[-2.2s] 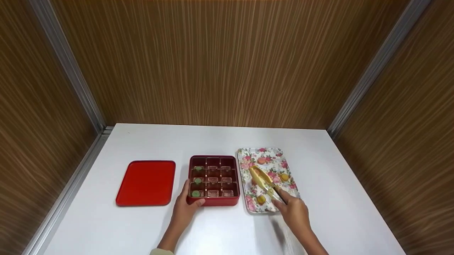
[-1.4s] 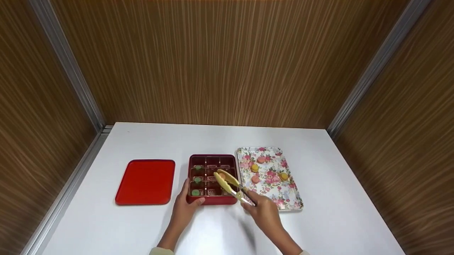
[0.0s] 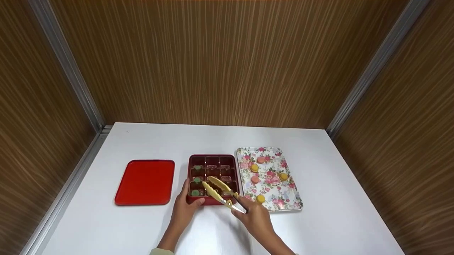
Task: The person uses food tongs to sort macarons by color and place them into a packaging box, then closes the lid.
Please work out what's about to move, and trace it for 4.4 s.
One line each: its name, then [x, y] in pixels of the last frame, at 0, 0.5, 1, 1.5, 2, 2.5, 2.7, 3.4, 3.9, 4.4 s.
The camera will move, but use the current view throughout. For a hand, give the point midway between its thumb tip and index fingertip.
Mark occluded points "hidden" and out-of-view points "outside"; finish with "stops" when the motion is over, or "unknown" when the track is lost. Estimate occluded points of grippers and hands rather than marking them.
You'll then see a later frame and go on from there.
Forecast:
gold food tongs: [223, 194] [227, 192] [244, 187] [258, 184] [264, 188] [264, 189] [265, 189] [265, 190] [265, 189] [262, 185]
right hand: [237, 201] [242, 200] [258, 195] [271, 192] [276, 194] [277, 196] [278, 197] [277, 197] [276, 197] [273, 191]

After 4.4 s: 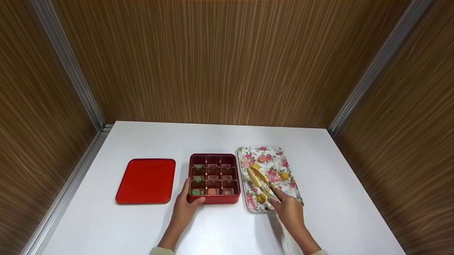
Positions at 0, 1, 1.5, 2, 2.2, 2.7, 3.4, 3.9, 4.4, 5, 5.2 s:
gold food tongs: [263, 184] [239, 177] [225, 173] [219, 172] [219, 173] [224, 171] [255, 161] [268, 163] stops
pink macaron: [255, 174] [229, 168] [215, 165] hidden hidden hidden hidden hidden hidden hidden hidden
right hand: [274, 190] [252, 185] [239, 179] [232, 178] [231, 178] [238, 177] [267, 167] [278, 168] [277, 172] stops

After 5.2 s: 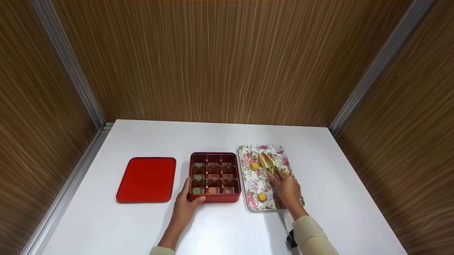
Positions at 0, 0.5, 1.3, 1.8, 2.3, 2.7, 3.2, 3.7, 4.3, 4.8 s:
gold food tongs: [269, 165] [269, 165] [268, 163] [254, 159] [234, 162] [227, 166] [225, 168] [225, 168] [231, 167] [245, 169]
pink macaron: [264, 158] [264, 158] [263, 155] [248, 150] [225, 152] [218, 157] [216, 159] [214, 161] stops
right hand: [278, 172] [278, 172] [277, 171] [265, 168] [246, 168] [239, 171] [238, 173] [237, 173] [243, 173] [256, 176]

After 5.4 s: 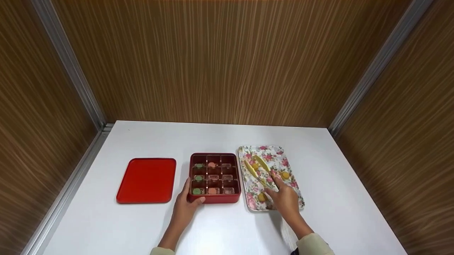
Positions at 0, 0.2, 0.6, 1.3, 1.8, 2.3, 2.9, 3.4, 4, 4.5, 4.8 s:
gold food tongs: [261, 174] [263, 175] [263, 176] [264, 177] [264, 178] [263, 178] [255, 183] [248, 189] [246, 192] [245, 192] [251, 192]
yellow macaron: [255, 166] [255, 166] [255, 166] [255, 167] [256, 168] [253, 167] [243, 172] [235, 178] [232, 181] [228, 191] [228, 191]
right hand: [273, 180] [275, 182] [275, 182] [274, 183] [274, 183] [273, 184] [267, 190] [262, 198] [259, 201] [260, 201] [266, 201]

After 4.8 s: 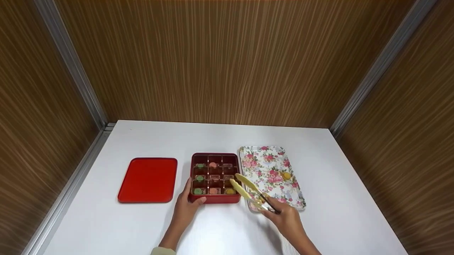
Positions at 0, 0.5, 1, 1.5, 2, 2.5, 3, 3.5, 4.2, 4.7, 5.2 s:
gold food tongs: [253, 193] [273, 199] [275, 203] [274, 204] [275, 204] [275, 204] [276, 203] [274, 192] [247, 177] [236, 173] [237, 175]
yellow macaron: [263, 197] [263, 197] [263, 197] [263, 196] [264, 194] [264, 194] [265, 192] [262, 181] [236, 167] [226, 165] [228, 168]
right hand: [268, 202] [286, 207] [289, 212] [288, 213] [289, 213] [289, 213] [290, 212] [286, 200] [260, 183] [249, 180] [250, 182]

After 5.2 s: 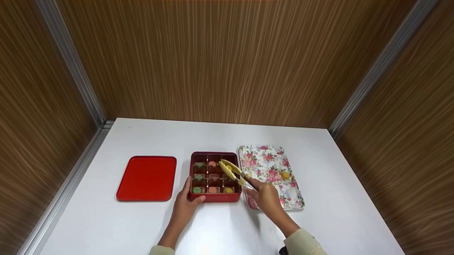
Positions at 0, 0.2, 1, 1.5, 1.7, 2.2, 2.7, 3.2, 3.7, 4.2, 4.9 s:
gold food tongs: [237, 174] [237, 175] [241, 175] [258, 175] [268, 176] [287, 184] [293, 186] [293, 185] [291, 185] [291, 186] [289, 182]
yellow macaron: [228, 167] [228, 168] [229, 177] stops
right hand: [249, 182] [250, 182] [254, 182] [271, 181] [280, 184] [301, 190] [306, 192] [307, 191] [304, 192] [303, 193] [301, 189]

